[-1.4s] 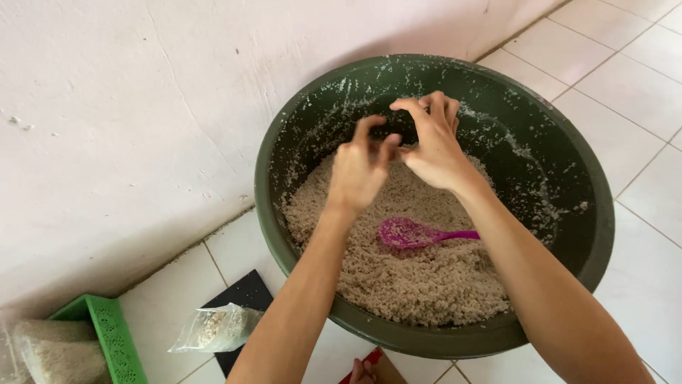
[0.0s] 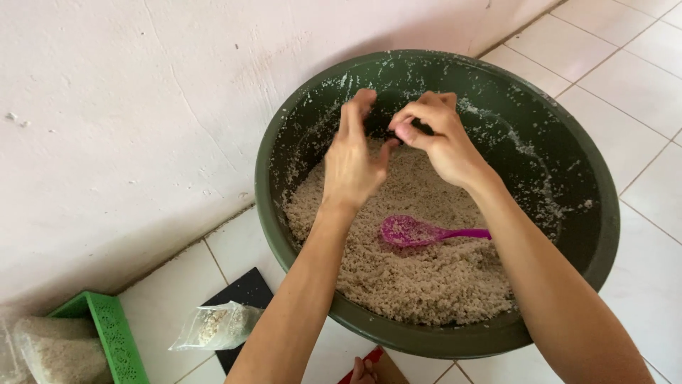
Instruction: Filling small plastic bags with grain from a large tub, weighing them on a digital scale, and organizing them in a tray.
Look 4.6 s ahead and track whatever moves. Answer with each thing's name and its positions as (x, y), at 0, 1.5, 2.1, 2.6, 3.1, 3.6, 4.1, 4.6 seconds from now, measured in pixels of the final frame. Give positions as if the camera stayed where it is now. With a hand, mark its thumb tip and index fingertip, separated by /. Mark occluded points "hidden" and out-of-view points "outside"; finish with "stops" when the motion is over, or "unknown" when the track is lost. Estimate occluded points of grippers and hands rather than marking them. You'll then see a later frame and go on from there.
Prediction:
left hand: (384, 141)/(374, 94) (403, 163)/(399, 144) (394, 165)/(402, 152) (374, 159)/(360, 117) (372, 158)/(378, 117) (400, 134)/(403, 85) (401, 159)/(398, 152) (395, 148)/(393, 125)
right hand: (394, 127)/(391, 127) (403, 134)/(399, 109) (405, 140)/(401, 115) (437, 140)/(406, 108) (448, 152)/(386, 111) (493, 73)/(413, 53) (418, 114)/(421, 130) (417, 149)/(400, 133)

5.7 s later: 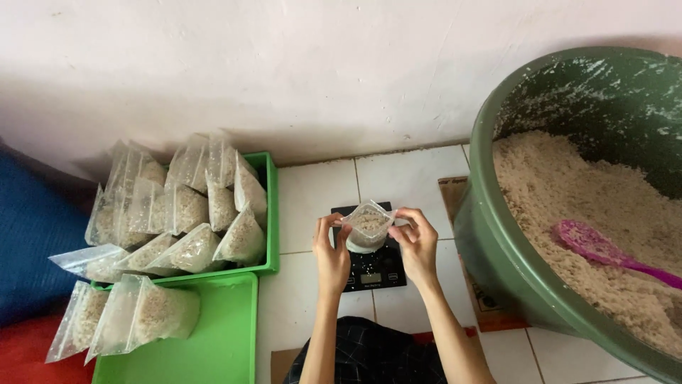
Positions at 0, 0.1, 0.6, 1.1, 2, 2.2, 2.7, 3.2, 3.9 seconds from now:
small clear plastic bag of grain: (368, 227) (366, 231) (367, 235) (369, 240) (369, 249) (370, 247) (375, 249) stops
left hand: (348, 225)/(347, 220) (349, 226)/(349, 222) (342, 233)/(348, 231) (345, 236)/(351, 229) (354, 232)/(356, 234) (352, 233)/(356, 234) (367, 239)/(365, 235) (363, 236)/(365, 237) (374, 234)/(371, 231)
right hand: (386, 228)/(391, 215) (382, 227)/(387, 217) (386, 225)/(390, 227) (387, 228)/(389, 225) (388, 227)/(381, 232) (387, 227)/(383, 233) (383, 229)/(382, 233) (375, 234)/(378, 233) (389, 229)/(386, 231)

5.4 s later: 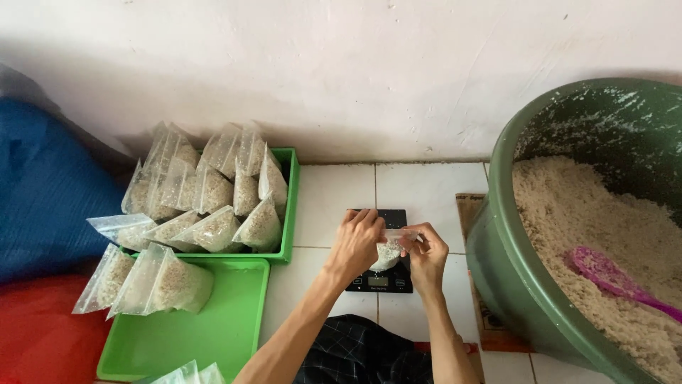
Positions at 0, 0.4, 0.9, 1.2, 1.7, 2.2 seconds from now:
left hand: (382, 235)/(378, 231) (375, 235)/(375, 236) (367, 237)/(365, 232) (360, 232)/(363, 230) (363, 238)/(368, 226) (359, 236)/(370, 230)

